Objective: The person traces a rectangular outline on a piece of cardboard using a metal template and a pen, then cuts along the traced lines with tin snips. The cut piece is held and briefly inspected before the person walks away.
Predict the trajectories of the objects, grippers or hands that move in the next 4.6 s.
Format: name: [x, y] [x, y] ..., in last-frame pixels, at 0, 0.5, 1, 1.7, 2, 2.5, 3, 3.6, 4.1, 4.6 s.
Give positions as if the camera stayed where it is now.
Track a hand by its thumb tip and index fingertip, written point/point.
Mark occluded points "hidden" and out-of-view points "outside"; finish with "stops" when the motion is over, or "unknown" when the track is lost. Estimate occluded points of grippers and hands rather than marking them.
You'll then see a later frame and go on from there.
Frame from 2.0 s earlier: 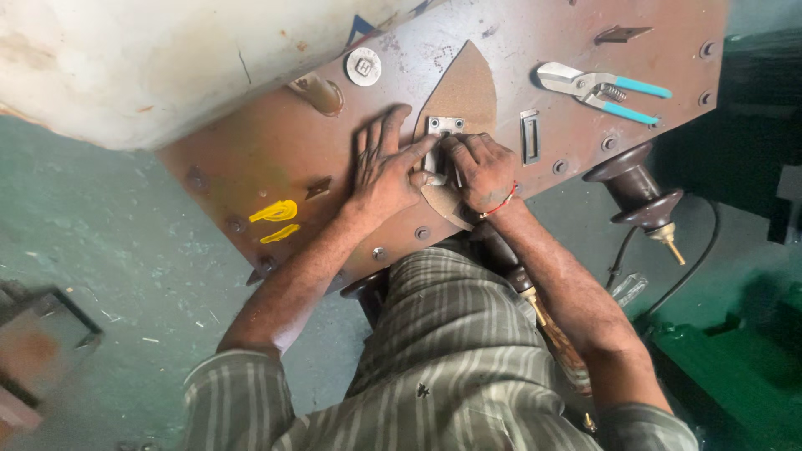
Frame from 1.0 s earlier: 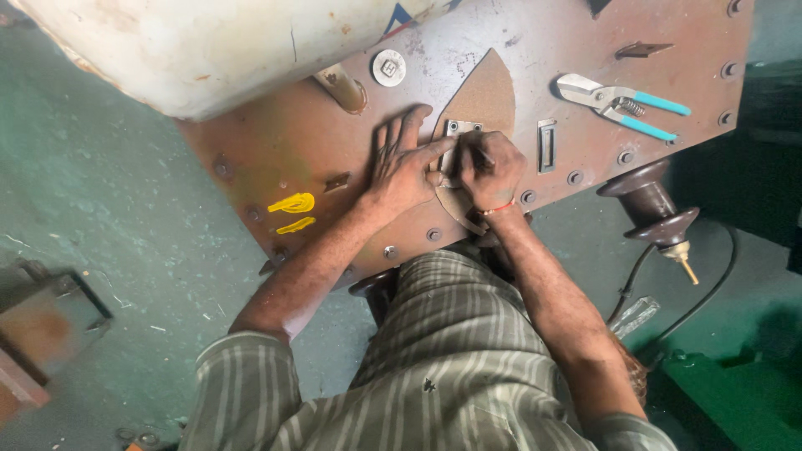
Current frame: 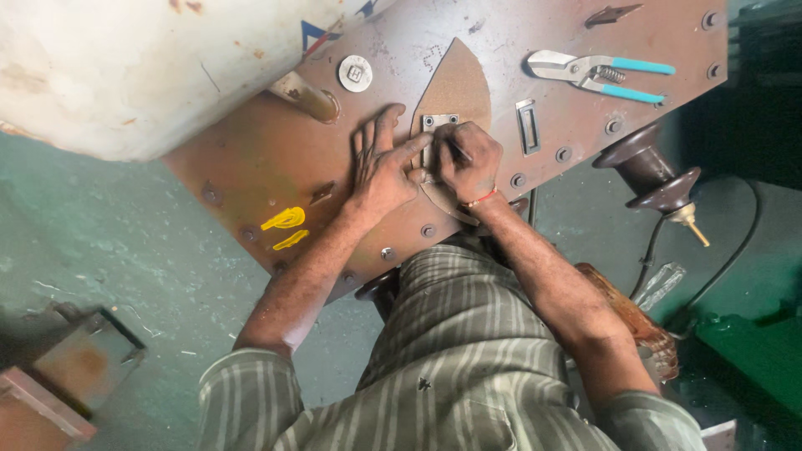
thin pen refill: [457, 148] [444, 159] [469, 159] [505, 158] [500, 144] [475, 153] [463, 184] [454, 191] [520, 198] [496, 200]
left hand: [417, 175]/[428, 140] [418, 177]/[427, 141] [421, 173]/[435, 137] [429, 174]/[439, 134] [431, 174]/[441, 130] [432, 174]/[440, 133] [429, 172]/[438, 132] [417, 173]/[431, 135] [412, 180]/[426, 139] [410, 183]/[423, 142]
right hand: [443, 142]/[443, 136] [433, 161]/[438, 136] [435, 179]/[443, 158] [489, 150]/[491, 146] [485, 138]/[490, 135] [459, 141]/[462, 135] [456, 182]/[455, 177] [449, 184]/[449, 179] [506, 193]/[512, 193] [487, 197]/[490, 195]

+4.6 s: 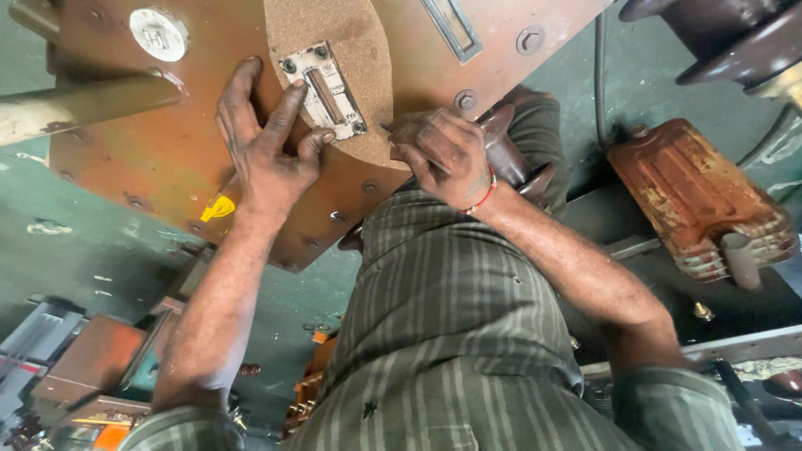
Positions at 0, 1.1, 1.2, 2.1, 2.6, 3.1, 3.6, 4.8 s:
thin pen refill: [414, 148] [378, 69] [376, 74] [386, 94] [377, 46] [384, 82] [408, 140] [361, 175]
left hand: [322, 136]/[302, 87] [338, 126]/[312, 81] [339, 127]/[313, 82] [343, 124]/[315, 78] [343, 124]/[317, 76] [340, 122]/[317, 76] [341, 121]/[315, 72] [338, 108]/[320, 69]
right hand: [402, 145]/[401, 144] [353, 57]/[347, 54] [357, 64]/[346, 58] [376, 92]/[366, 88] [353, 44]/[359, 45] [364, 70]/[355, 69] [396, 134]/[383, 130] [350, 165]/[335, 168]

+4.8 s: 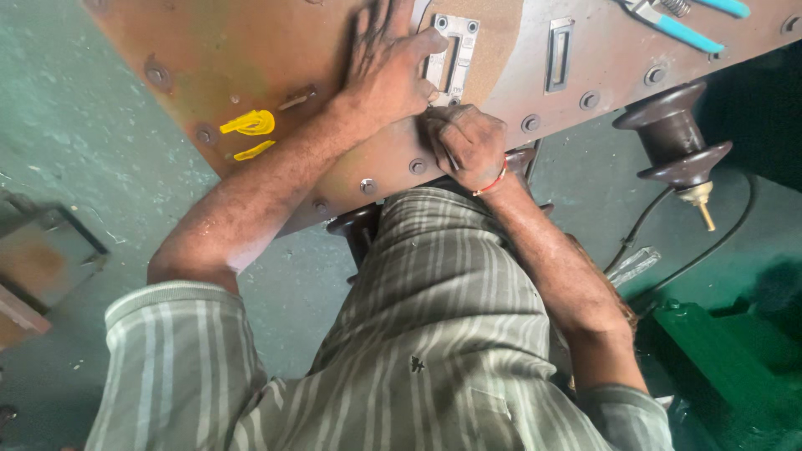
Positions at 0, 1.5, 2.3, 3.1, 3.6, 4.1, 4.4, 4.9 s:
thin pen refill: [445, 142] [443, 144] [469, 142] [528, 41] [423, 64] [419, 84] hidden hidden
left hand: [426, 86]/[438, 46] [424, 85]/[440, 45] [426, 92]/[440, 46] [468, 133]/[438, 48] [511, 151]/[483, 110] [509, 147]/[481, 104] [509, 144]/[465, 82] [509, 142]/[480, 95]
right hand: [434, 131]/[429, 124] [431, 134]/[425, 123] [463, 140]/[459, 123] [507, 42]/[527, 17] [456, 83]/[410, 47] [433, 85]/[405, 67] [447, 54]/[420, 21] [422, 76]/[399, 63]

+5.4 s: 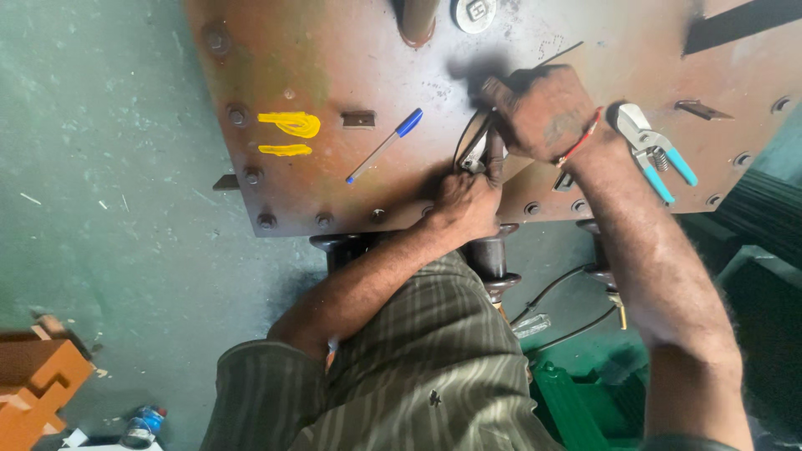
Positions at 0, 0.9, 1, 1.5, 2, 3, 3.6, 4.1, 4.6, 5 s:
thin pen refill: hidden hidden hidden hidden hidden [534, 104] [569, 123] [553, 116] [551, 144] [539, 146]
left hand: [500, 226]/[485, 137] [507, 226]/[494, 176] [501, 224]/[483, 180] [495, 222]/[482, 126] [489, 217]/[481, 124] [485, 218]/[473, 125] [485, 218]/[472, 126] [483, 215]/[472, 125] [492, 208]/[477, 124] [481, 174]/[478, 120]
right hand: [506, 129]/[492, 87] [461, 141]/[436, 121] [484, 162]/[446, 110] [505, 122]/[489, 77] [522, 120]/[502, 71] [517, 105]/[523, 93] [550, 121]/[562, 115] [535, 118]/[540, 100] [540, 138]/[550, 137] [528, 140]/[536, 127]

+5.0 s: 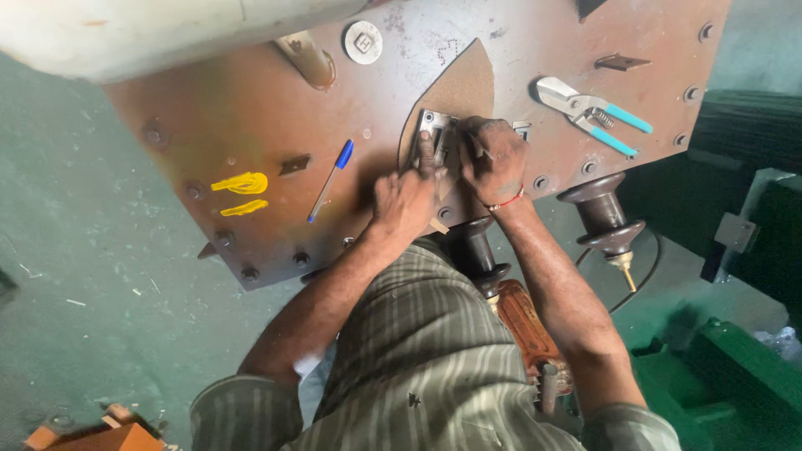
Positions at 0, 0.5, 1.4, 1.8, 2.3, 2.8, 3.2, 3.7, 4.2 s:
thin pen refill: [474, 143] [464, 134] [472, 145] [476, 150] [479, 135] [483, 120] [463, 134] [453, 137] hidden
left hand: [438, 181]/[419, 133] [435, 178]/[426, 131] [430, 183]/[421, 131] [431, 185]/[423, 129] [423, 183]/[422, 131] [430, 176]/[424, 124] [433, 187]/[425, 127] [431, 181]/[425, 133] [433, 194]/[425, 176]
right hand: [463, 141]/[464, 127] [459, 123]/[464, 113] [463, 110]/[463, 108] [466, 148]/[464, 141] [442, 123]/[443, 106] [465, 124]/[474, 119] [452, 129]/[458, 128] [443, 131]/[441, 121] [427, 143]/[419, 120]

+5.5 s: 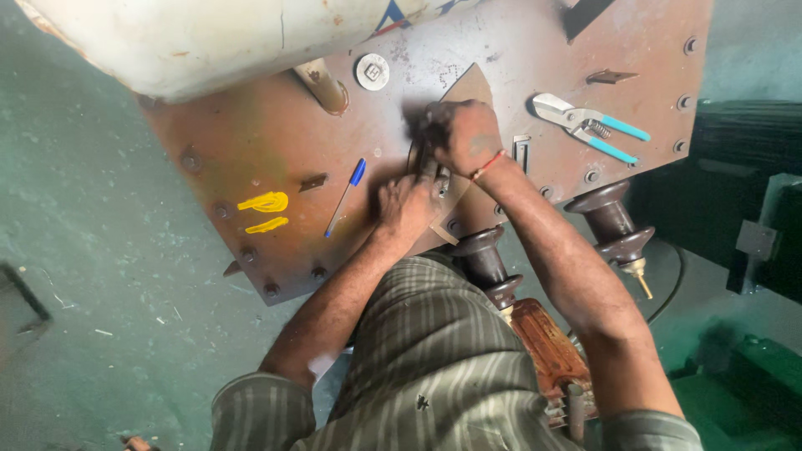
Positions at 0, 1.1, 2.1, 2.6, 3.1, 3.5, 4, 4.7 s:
left hand: [437, 191]/[431, 170] [431, 185]/[423, 173] [415, 187]/[423, 147] [413, 181]/[425, 149] stops
right hand: [435, 137]/[432, 128] [436, 164]/[431, 150] [457, 215]/[458, 211] [457, 213]/[455, 208] [443, 195]/[442, 189] [455, 214]/[452, 207] [430, 210]/[419, 187] [441, 189]/[441, 181]

